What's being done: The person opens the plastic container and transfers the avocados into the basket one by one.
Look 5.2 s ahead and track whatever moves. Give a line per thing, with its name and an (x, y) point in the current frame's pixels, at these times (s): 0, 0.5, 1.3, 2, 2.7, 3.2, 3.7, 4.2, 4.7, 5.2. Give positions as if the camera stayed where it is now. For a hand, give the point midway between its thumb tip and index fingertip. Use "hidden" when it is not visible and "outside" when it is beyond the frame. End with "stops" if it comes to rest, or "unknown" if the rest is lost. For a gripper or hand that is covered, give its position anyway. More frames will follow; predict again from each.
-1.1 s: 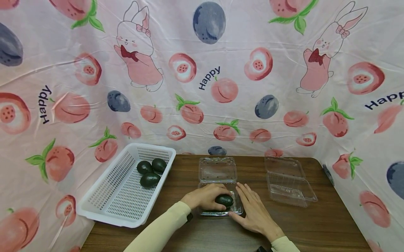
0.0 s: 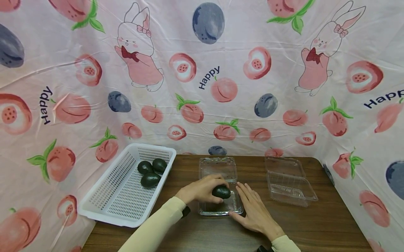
dark green avocado: (221, 192) (217, 188) (204, 182) (192, 176) (178, 173) (167, 173) (154, 172) (141, 172) (134, 172) (133, 171)
left hand: (219, 193) (215, 189) (203, 183) (191, 177) (176, 174) (165, 174) (153, 173) (140, 172) (134, 173) (132, 174)

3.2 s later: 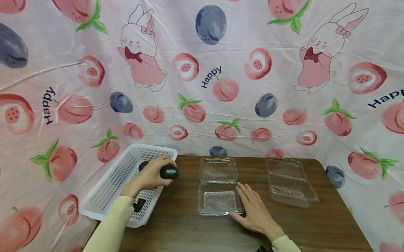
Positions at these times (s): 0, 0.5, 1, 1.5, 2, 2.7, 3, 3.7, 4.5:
dark green avocado: (169, 172) (156, 172) (143, 171) (136, 172) (135, 172) (135, 173) (135, 175) stops
left hand: (168, 174) (155, 172) (142, 172) (136, 173) (133, 174) (133, 176) stops

